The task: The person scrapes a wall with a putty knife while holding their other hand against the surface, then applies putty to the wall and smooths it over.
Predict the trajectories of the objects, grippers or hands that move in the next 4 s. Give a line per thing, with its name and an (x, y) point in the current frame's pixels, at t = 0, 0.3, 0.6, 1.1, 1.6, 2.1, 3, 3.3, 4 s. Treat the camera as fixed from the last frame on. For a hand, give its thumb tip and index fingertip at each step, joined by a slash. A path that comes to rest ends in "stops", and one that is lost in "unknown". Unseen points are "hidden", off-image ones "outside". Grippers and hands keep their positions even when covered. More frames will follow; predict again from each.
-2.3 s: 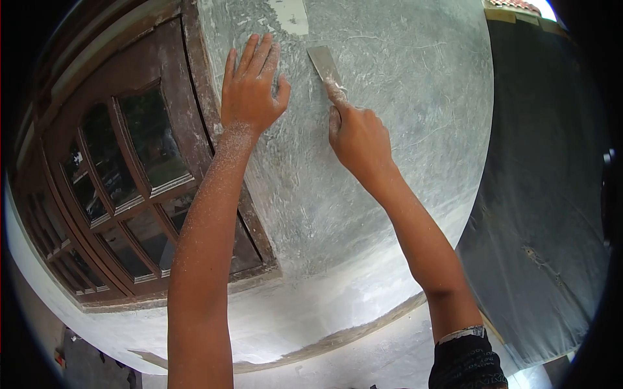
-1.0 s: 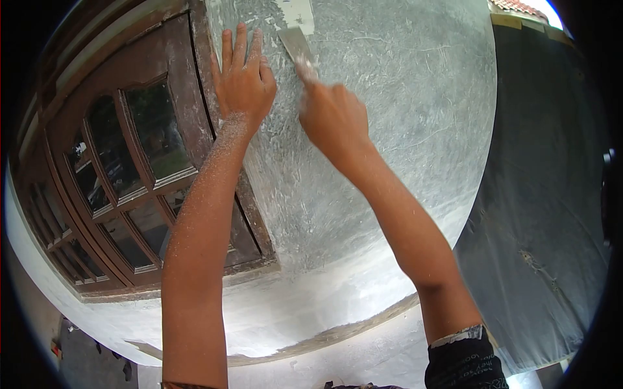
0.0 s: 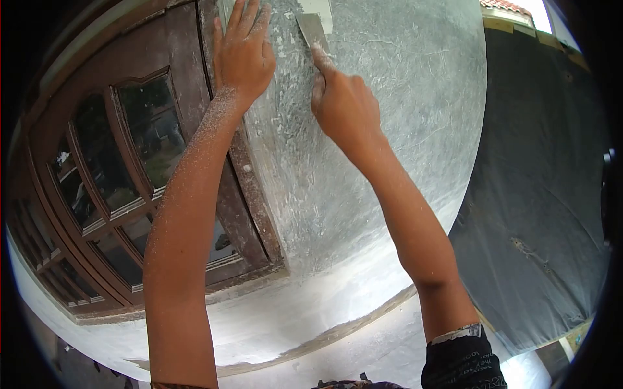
metal putty knife: (317, 44) (315, 82) (316, 82) (310, 67) (303, 97) (304, 69) (301, 57) (304, 60) (288, 45)
left hand: (257, 38)/(256, 9) (260, 41)/(263, 8) (260, 45)/(263, 11) (260, 43)/(269, 10) (254, 46)/(263, 13) (250, 49)/(262, 16) (255, 48)/(260, 17) (256, 48)/(260, 17) (251, 48)/(253, 17)
right hand: (322, 92)/(317, 60) (320, 124)/(316, 90) (320, 119)/(316, 85) (315, 120)/(312, 81) (310, 140)/(306, 100) (315, 127)/(309, 89) (309, 100)/(303, 67) (314, 94)/(309, 66) (300, 86)/(291, 56)

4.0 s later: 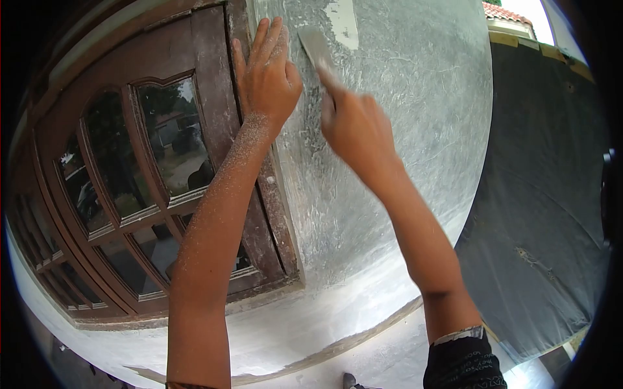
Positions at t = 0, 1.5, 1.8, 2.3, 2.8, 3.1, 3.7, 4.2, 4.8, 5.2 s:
metal putty knife: (320, 58) (318, 62) (331, 62) (343, 85) (342, 53) (341, 50) (339, 47) (340, 53) (336, 46) (339, 45)
right hand: (331, 101)/(321, 69) (328, 110)/(319, 75) (336, 112)/(331, 75) (351, 121)/(345, 90) (352, 99)/(345, 68) (351, 93)/(344, 63) (354, 87)/(342, 60) (353, 90)/(342, 63) (347, 78)/(338, 48) (347, 83)/(341, 54)

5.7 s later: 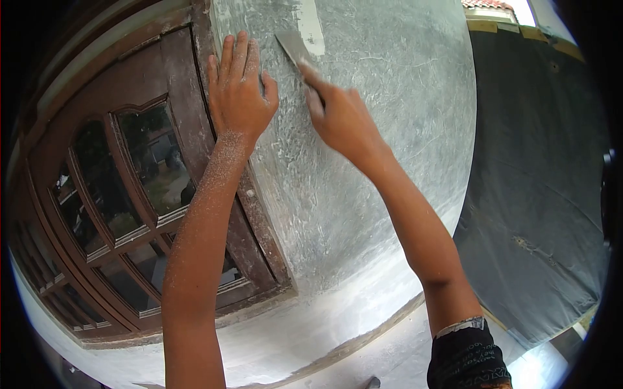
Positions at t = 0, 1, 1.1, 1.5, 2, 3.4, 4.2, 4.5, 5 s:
metal putty knife: (301, 60) (301, 59) (304, 80) (304, 62) (297, 14) outside outside stops
left hand: (259, 72)/(254, 40) (272, 83)/(264, 47) (273, 81)/(266, 46) (263, 39)/(261, 9) (260, 25)/outside (264, 18)/outside (266, 13)/outside stops
right hand: (311, 90)/(302, 63) (312, 96)/(303, 67) (316, 112)/(306, 82) (317, 96)/(305, 69) (306, 50)/(297, 29) (299, 13)/outside outside outside outside

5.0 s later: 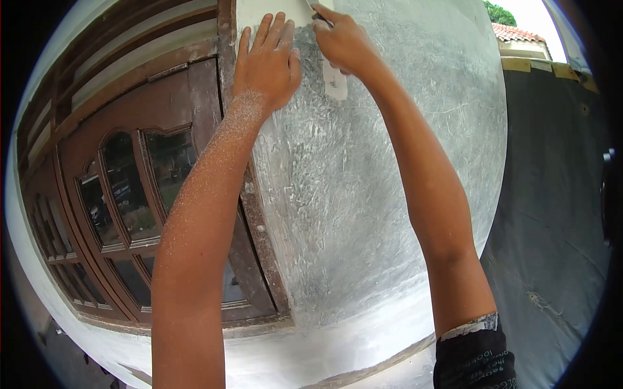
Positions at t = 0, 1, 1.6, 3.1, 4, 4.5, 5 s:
metal putty knife: (314, 6) outside (368, 111) (361, 135) (357, 143) (359, 124) (361, 145)
left hand: (291, 50)/(288, 20) (295, 51)/(292, 20) (314, 119)/(308, 83) (319, 153)/(317, 117) (322, 153)/(319, 118) unknown
right hand: (315, 27)/(313, 9) (308, 4)/outside (370, 149)/(368, 112) (366, 175)/(359, 148) (363, 179)/(358, 149) (364, 167)/(358, 136) (366, 179)/(360, 149)

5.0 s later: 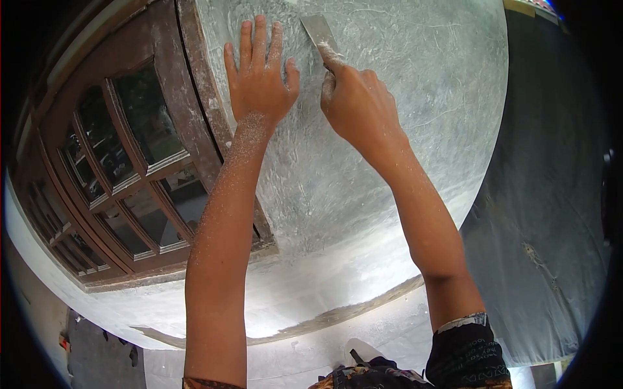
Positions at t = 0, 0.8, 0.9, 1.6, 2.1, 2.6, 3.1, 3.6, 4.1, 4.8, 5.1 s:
metal putty knife: (325, 44) (326, 14) (326, 11) (330, 20) (320, 35) (315, 16) (318, 40) (310, 13) (312, 38) (315, 37) (322, 36)
right hand: (333, 78)/(326, 50) (336, 63)/(331, 32) (336, 61)/(331, 30) (339, 66)/(331, 35) (332, 69)/(323, 41) (328, 56)/(320, 31) (328, 73)/(320, 46) (321, 53)/(313, 28) (319, 72)/(312, 44) (323, 69)/(317, 42) (331, 78)/(325, 49)

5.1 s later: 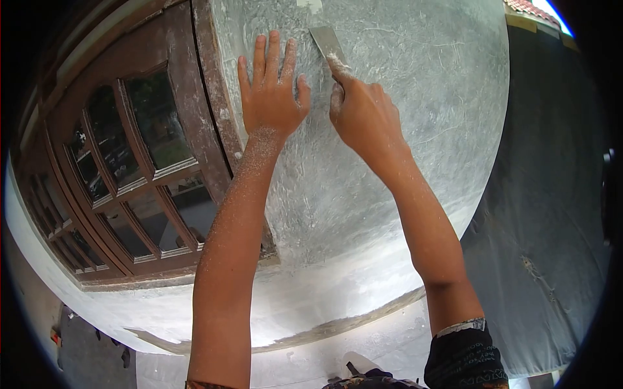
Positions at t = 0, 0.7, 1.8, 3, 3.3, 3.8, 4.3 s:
metal putty knife: (334, 54) (340, 54) (341, 43) (337, 30) (332, 23) (332, 43) (324, 22)
right hand: (341, 96)/(336, 67) (347, 90)/(341, 59) (350, 81)/(342, 50) (347, 64)/(340, 40) (344, 67)/(336, 36) (341, 79)/(334, 48) (334, 61)/(328, 37)

